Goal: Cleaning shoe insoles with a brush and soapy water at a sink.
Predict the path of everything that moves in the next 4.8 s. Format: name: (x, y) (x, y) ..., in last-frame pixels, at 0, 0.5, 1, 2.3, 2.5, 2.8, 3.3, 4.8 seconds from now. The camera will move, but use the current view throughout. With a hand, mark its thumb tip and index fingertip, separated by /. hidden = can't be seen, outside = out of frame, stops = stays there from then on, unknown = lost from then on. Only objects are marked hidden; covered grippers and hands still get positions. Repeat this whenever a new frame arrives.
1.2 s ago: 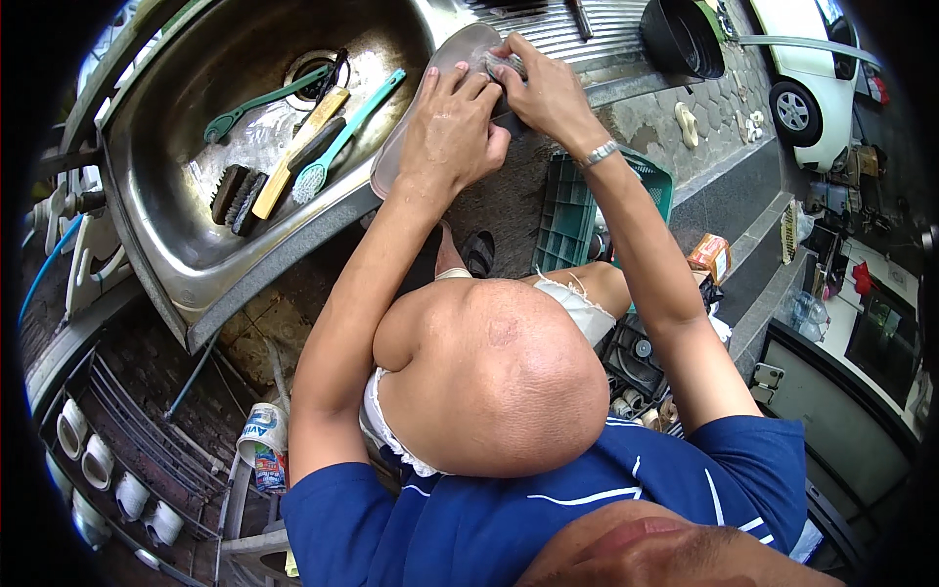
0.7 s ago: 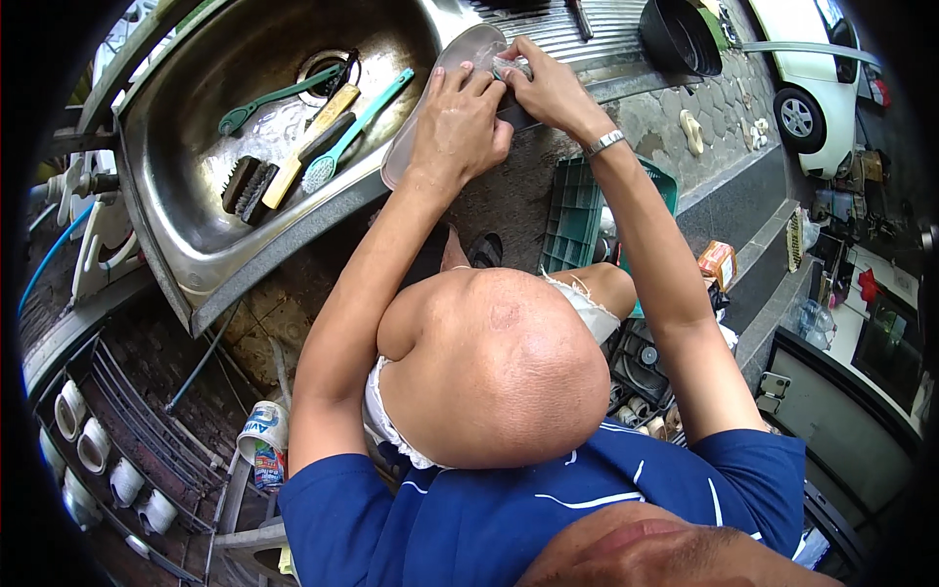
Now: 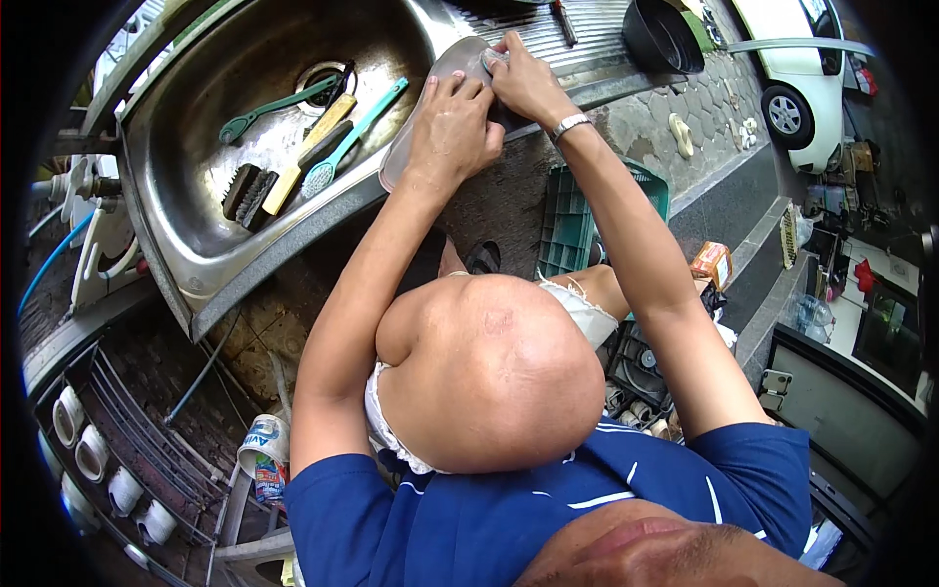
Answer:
teal-handled scrub brush with white bristles: (494, 60) (503, 72) outside (500, 54) (505, 71) (501, 62) (511, 70) (491, 30)
left hand: (489, 119)/(487, 90) (494, 117)/(490, 90) (488, 116)/(490, 85) (501, 118)/(490, 75) (503, 121)/(490, 75) (504, 121)/(490, 75) (507, 130)/(492, 87) (495, 116)/(477, 72)
right hand: (490, 63)/(502, 52) (491, 65)/(501, 60) outside (493, 57)/(497, 45) (492, 66)/(495, 54) (492, 60)/(497, 50) (498, 66)/(501, 56) (485, 23)/(494, 13)

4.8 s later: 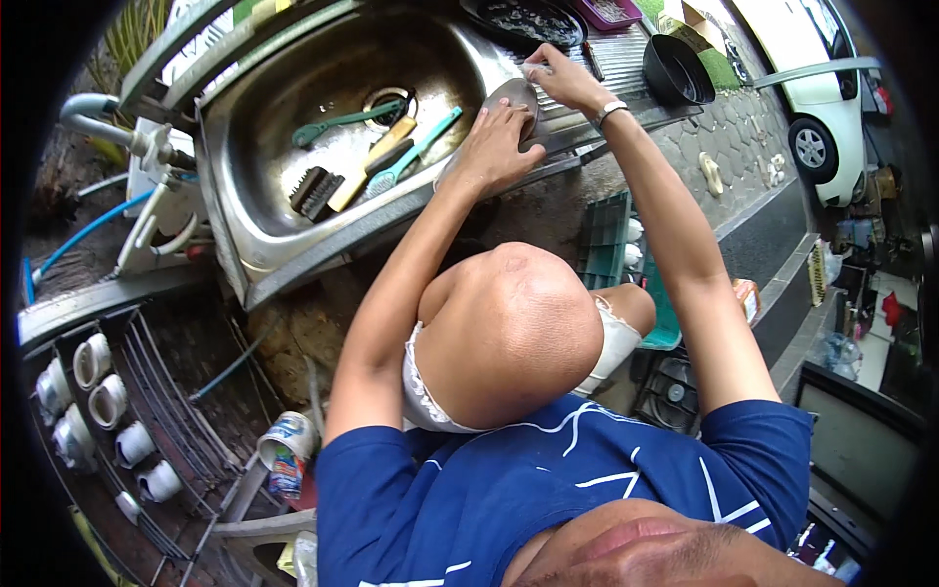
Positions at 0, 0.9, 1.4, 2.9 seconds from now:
gray shoe insole: (496, 123) (514, 128) (525, 144) (526, 145)
teal-handled scrub brush with white bristles: (534, 70) (523, 100) (511, 106) (505, 116)
left hand: (537, 145)/(522, 106) (540, 172)/(525, 133) (551, 186)/(543, 145) (547, 186)/(540, 144)
right hand: (529, 64)/(536, 56) (515, 96)/(521, 79) (507, 109)/(508, 95) (503, 108)/(504, 95)

